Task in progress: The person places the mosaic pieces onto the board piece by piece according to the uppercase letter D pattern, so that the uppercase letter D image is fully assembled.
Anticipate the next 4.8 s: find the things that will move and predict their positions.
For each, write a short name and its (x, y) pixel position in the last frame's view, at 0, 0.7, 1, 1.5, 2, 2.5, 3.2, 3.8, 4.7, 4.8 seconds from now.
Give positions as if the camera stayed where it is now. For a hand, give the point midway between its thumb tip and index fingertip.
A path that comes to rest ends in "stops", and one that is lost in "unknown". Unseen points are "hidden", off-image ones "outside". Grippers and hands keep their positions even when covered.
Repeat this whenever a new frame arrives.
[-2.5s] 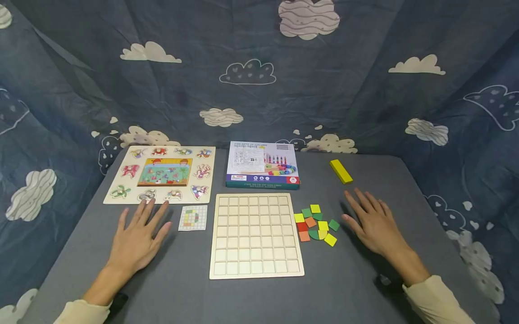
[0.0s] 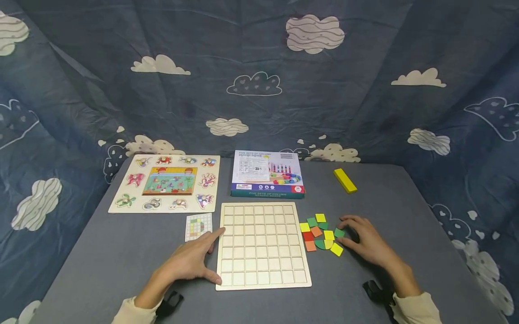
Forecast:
green square tile: (340, 233) (340, 229) (336, 225) (321, 220) (299, 216) (274, 213) (252, 213) (244, 215) (239, 220) (239, 220)
right hand: (343, 233) (344, 229) (341, 225) (327, 220) (305, 217) (280, 213) (259, 213) (250, 214) (247, 219) (247, 219)

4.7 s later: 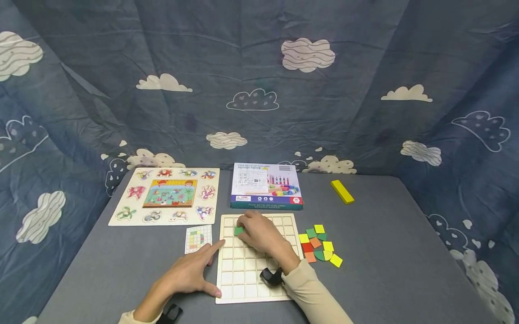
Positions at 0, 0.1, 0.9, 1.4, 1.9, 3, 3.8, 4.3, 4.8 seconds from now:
green square tile: (311, 233) (311, 233) (311, 233) (311, 233) hidden (311, 232) (311, 232) (309, 230) (298, 225)
right hand: (246, 229) (246, 229) (247, 228) (263, 231) (287, 234) (315, 231) (315, 231) (314, 227) (304, 223)

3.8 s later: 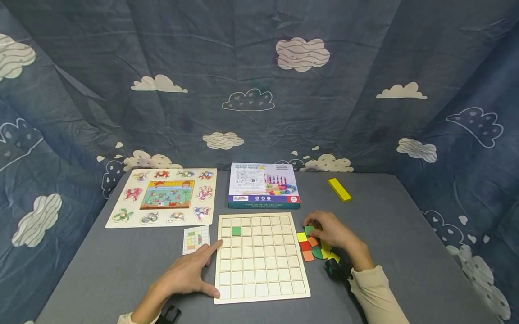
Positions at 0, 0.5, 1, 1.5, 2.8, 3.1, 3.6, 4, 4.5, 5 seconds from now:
green square tile: (309, 230) (307, 229) (296, 224) (274, 224) (247, 231) stops
right hand: (312, 229) (312, 226) (301, 222) (278, 221) (255, 226) (255, 228) (255, 230) (259, 229) (282, 226) (310, 220)

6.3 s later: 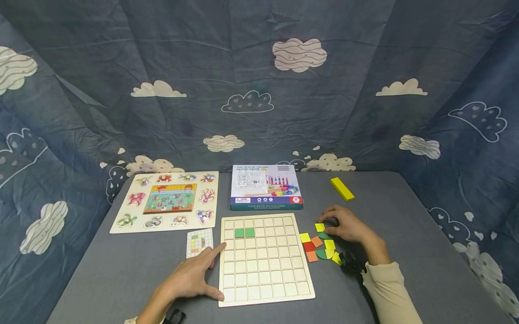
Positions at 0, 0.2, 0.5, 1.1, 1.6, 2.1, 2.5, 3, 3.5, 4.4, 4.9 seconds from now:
yellow square tile: (319, 228) (319, 228) (320, 227) (322, 227) (321, 225) (317, 225) (302, 220) (278, 220) (264, 226) (259, 231) (259, 232)
right hand: (327, 227) (327, 227) (328, 226) (329, 226) (328, 223) (324, 221) (308, 217) (285, 217) (270, 223) (268, 229) (267, 232)

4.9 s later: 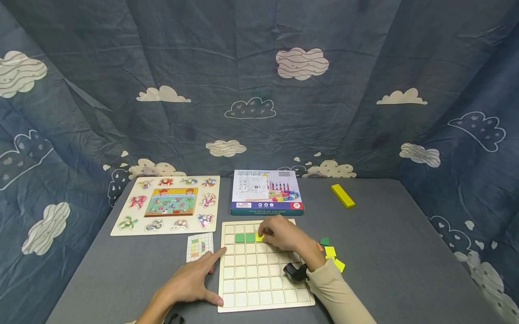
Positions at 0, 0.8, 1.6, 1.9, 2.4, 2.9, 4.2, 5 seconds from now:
right hand: (268, 237) (274, 236) (302, 240) (312, 239) (325, 245) (334, 250) stops

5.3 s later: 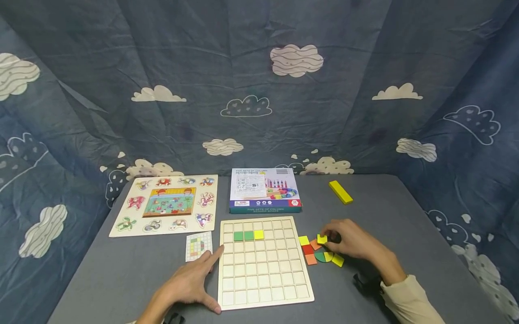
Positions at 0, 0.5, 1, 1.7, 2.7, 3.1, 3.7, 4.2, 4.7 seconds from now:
yellow square tile: (322, 238) (294, 235) (262, 237) (240, 248) stops
right hand: (329, 240) (301, 236) (272, 235) (250, 245) (249, 245) (266, 249) (296, 242) (304, 240) (307, 238)

